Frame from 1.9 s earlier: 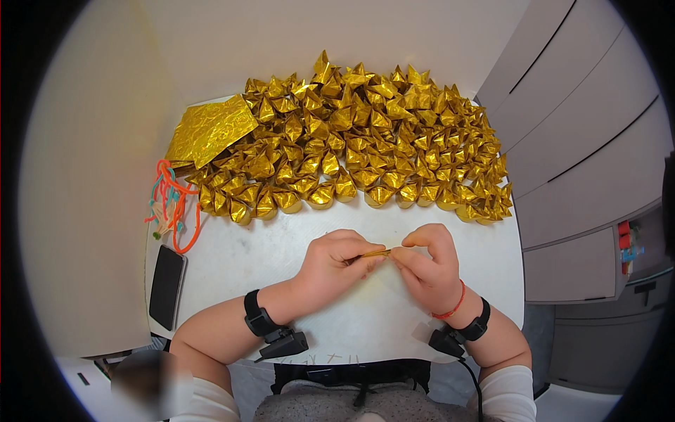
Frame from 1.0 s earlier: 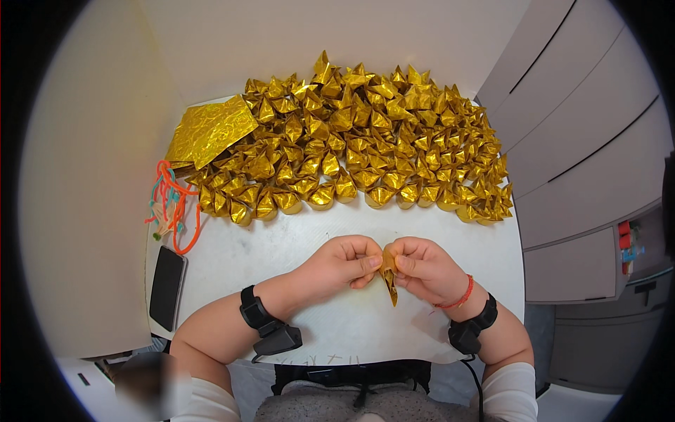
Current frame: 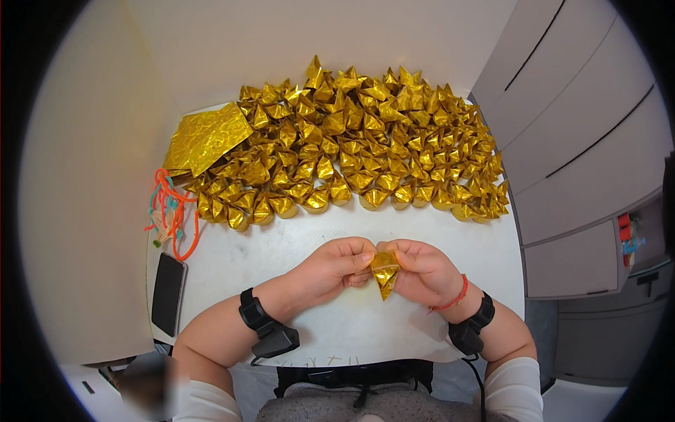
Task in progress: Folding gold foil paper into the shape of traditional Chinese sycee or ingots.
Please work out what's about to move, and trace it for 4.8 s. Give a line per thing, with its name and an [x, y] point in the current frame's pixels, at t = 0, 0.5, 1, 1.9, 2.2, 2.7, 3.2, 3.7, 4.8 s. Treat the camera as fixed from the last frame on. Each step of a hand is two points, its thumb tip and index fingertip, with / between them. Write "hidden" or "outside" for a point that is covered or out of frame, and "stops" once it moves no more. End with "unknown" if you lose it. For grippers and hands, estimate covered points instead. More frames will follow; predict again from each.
folded gold foil ingot: [385, 272] [380, 276] [378, 261] [385, 252] [386, 253] [383, 260] [378, 252] [383, 257] [440, 121]
left hand: [368, 253]/[376, 262] [370, 250]/[373, 263] [363, 236]/[370, 251] [366, 244]/[375, 254] [366, 244]/[375, 253] [365, 251]/[375, 259] [360, 244]/[368, 257] [365, 248]/[371, 261] [366, 225]/[374, 236]
right hand: [401, 249]/[377, 253] [391, 252]/[378, 261] [394, 247]/[383, 250] [402, 241]/[386, 238] [400, 246]/[380, 244] [401, 250]/[380, 249] [400, 245]/[386, 228] [396, 255]/[388, 242] [437, 120]/[439, 117]

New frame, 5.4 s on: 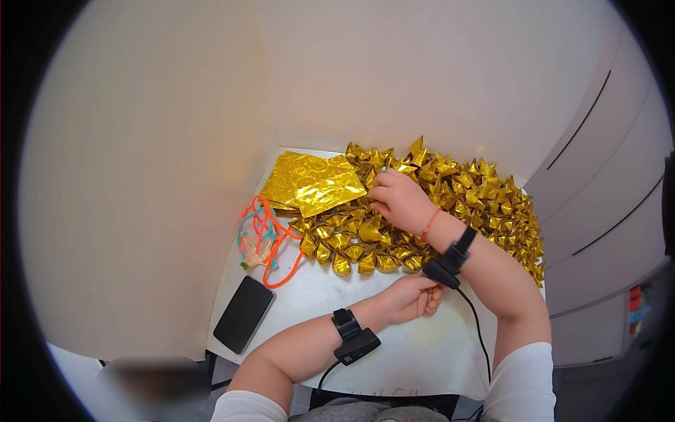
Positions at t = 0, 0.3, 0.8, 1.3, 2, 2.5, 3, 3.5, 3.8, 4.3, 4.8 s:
gold foil paper sheet: [326, 185] [321, 184] [330, 173] [416, 228] [456, 292] [453, 308] [449, 316] [445, 317] [436, 321] [434, 323] [434, 317]
left hand: [439, 277]/[441, 285] [439, 276]/[443, 287] [439, 279]/[443, 289] [433, 269]/[440, 284] [428, 276]/[437, 273] [443, 298]/[444, 293] [440, 311]/[439, 297] [431, 311]/[435, 301] [430, 325]/[433, 317] [424, 331]/[431, 323] [417, 338]/[429, 333]
right hand: [374, 205]/[376, 201] [361, 197]/[360, 196] [362, 182]/[366, 182] [462, 234]/[460, 227] [481, 288]/[487, 263] [450, 309]/[450, 288] [468, 301]/[458, 287] [454, 315]/[453, 305] [457, 321]/[446, 319] [454, 334]/[449, 329] [444, 329]/[448, 325]

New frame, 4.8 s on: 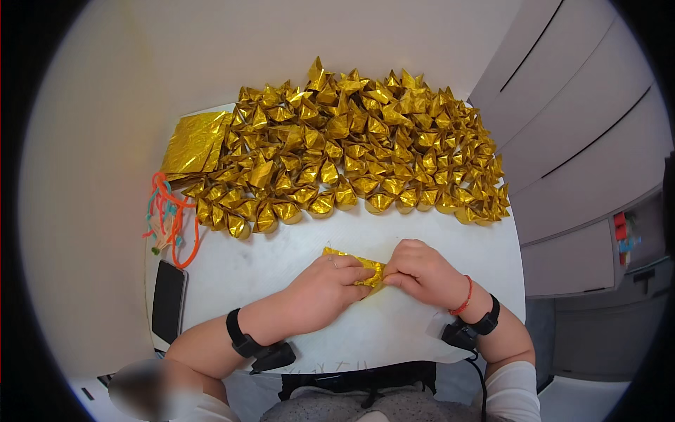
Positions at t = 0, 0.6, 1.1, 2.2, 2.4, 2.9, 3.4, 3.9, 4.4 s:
left hand: [355, 298]/[369, 290] [350, 300]/[367, 288] [348, 301]/[367, 287] [348, 305]/[366, 289] [348, 305]/[366, 289] [349, 304]/[373, 286] [345, 310]/[362, 294] [343, 312]/[355, 296] [334, 299]/[337, 277]
right hand: [386, 283]/[390, 278] [378, 275]/[390, 261] [380, 274]/[389, 260] [384, 279]/[398, 249] [395, 275]/[406, 244] [391, 277]/[399, 257] [383, 281]/[393, 260] [384, 281]/[384, 262] [379, 318]/[364, 301]

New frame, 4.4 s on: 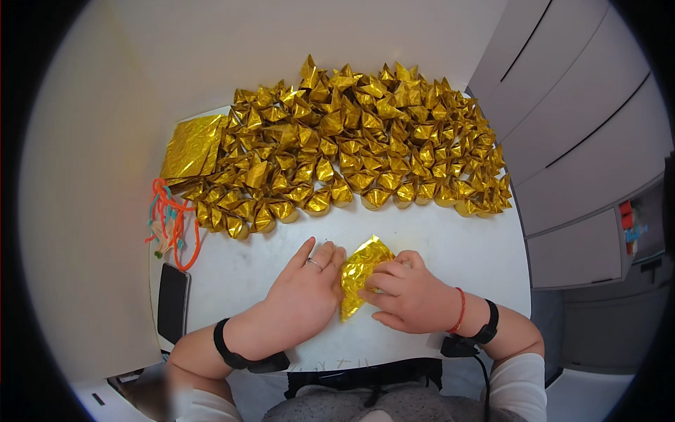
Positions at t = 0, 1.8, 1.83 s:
left hand: [334, 296]/[337, 274] [348, 301]/[376, 287] [348, 301]/[377, 287]
right hand: [380, 315]/[364, 298] [400, 281]/[394, 279] [399, 283]/[394, 279]

